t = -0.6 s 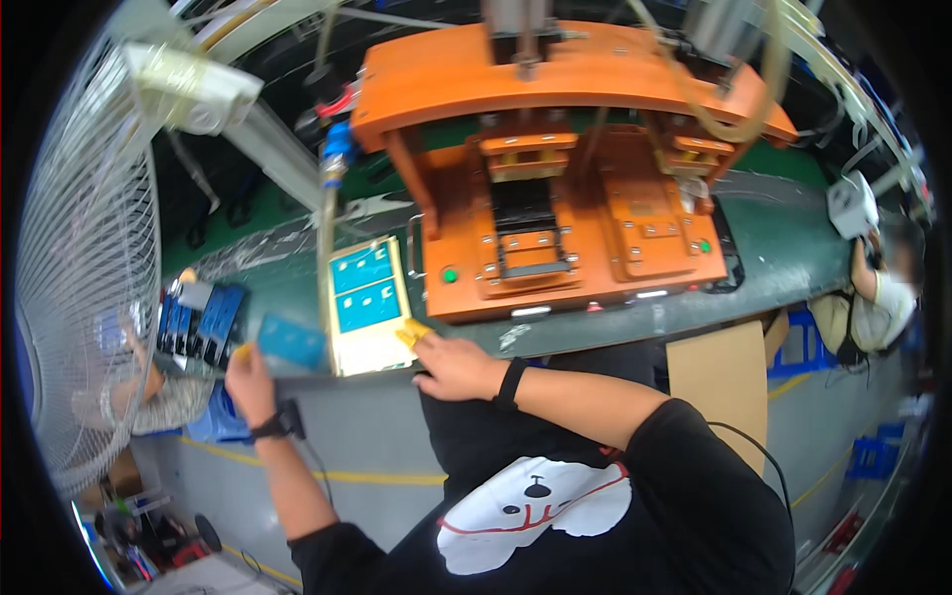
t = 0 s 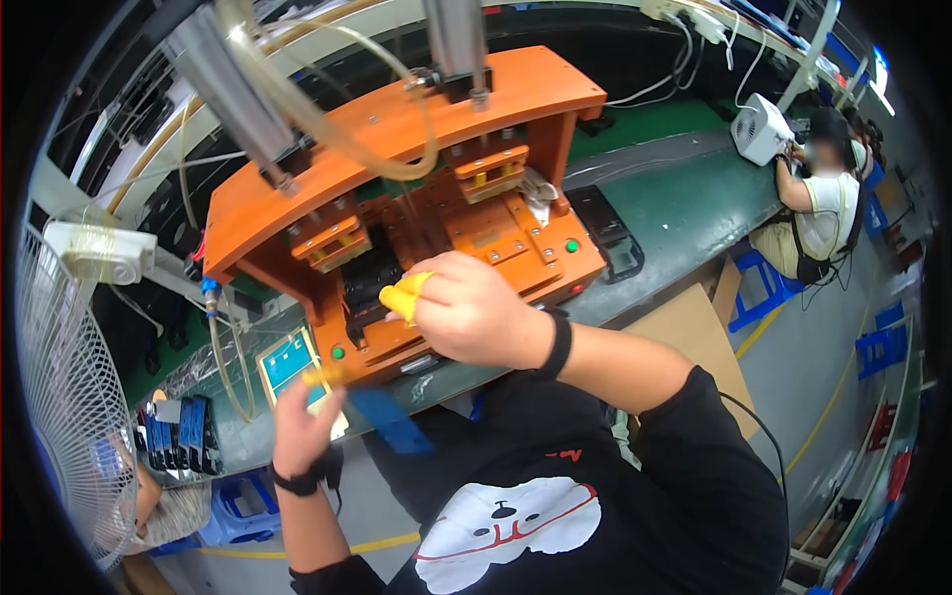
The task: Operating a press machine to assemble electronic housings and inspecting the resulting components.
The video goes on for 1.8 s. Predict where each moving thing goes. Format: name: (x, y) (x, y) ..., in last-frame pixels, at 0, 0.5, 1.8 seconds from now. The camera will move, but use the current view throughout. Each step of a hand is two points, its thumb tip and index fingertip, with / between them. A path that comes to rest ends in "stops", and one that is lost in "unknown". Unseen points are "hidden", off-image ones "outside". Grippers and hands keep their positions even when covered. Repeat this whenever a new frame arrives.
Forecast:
blue-faced flat housing panel: (388, 418) (370, 286) (376, 271)
black housing frame with blue panel: (372, 289) (658, 201) (636, 170)
left hand: (341, 398)/(340, 379) (332, 266)/(328, 248) (320, 356)/(319, 347)
right hand: (420, 323)/(411, 308) (713, 224)/(703, 223) (666, 181)/(664, 167)

